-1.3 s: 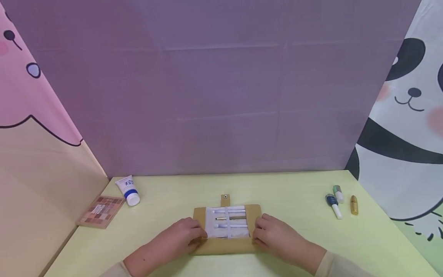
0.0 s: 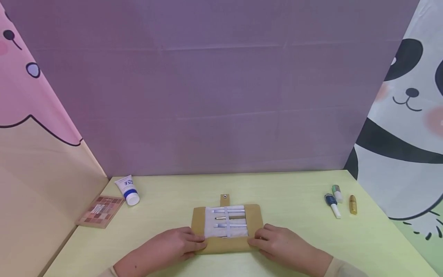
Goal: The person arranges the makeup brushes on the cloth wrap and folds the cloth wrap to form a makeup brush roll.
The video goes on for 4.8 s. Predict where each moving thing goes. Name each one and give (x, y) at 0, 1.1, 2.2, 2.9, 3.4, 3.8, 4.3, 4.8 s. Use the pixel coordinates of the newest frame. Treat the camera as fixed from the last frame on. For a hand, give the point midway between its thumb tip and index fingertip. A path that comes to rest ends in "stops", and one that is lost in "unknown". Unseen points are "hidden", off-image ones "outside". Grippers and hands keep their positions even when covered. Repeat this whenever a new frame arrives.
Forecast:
tan makeup brush wrap with snap tab: (227, 229) (226, 222) (226, 221) (226, 222) (226, 225) (226, 223) (225, 221) (225, 220)
left hand: (196, 247) (195, 227) (198, 226) (197, 230) (197, 233) (197, 229) (197, 224) (198, 220)
right hand: (246, 244) (244, 225) (243, 225) (243, 225) (245, 228) (244, 225) (242, 220) (241, 215)

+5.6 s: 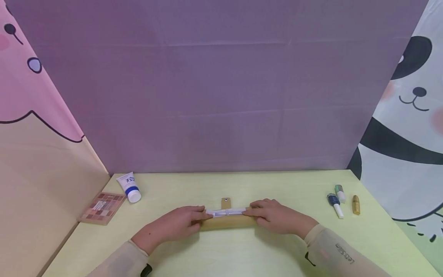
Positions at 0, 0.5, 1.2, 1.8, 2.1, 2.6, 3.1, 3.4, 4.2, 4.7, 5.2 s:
left hand: (200, 217) (204, 229) (202, 227) (202, 218) (204, 220) (205, 220) (208, 216) stops
right hand: (243, 212) (243, 222) (245, 221) (241, 215) (241, 214) (239, 211) (229, 200) (224, 194) (219, 196) (219, 201) (220, 213)

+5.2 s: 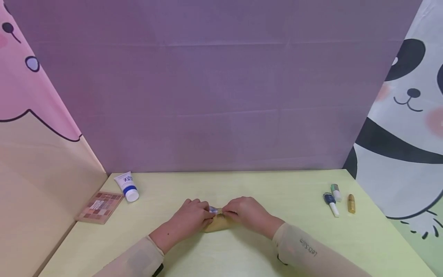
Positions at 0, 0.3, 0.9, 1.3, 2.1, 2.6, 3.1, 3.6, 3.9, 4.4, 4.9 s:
left hand: (207, 216) (207, 216) (207, 214) (211, 220) (210, 219) (204, 215) (202, 209) (204, 209) (203, 212) (199, 212) (199, 218)
right hand: (218, 212) (218, 214) (221, 218) (222, 220) (222, 220) (221, 220) (224, 212) (234, 207) (235, 207) (237, 208) (239, 211)

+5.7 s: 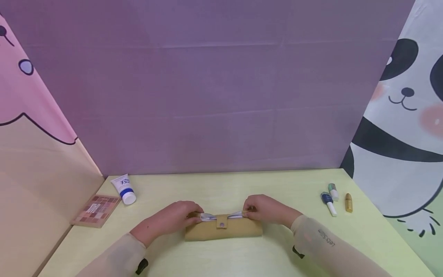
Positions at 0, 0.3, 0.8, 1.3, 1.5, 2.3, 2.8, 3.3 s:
left hand: (196, 217) (194, 219) (198, 224) (197, 228) (197, 228) (196, 230) (200, 227) unknown

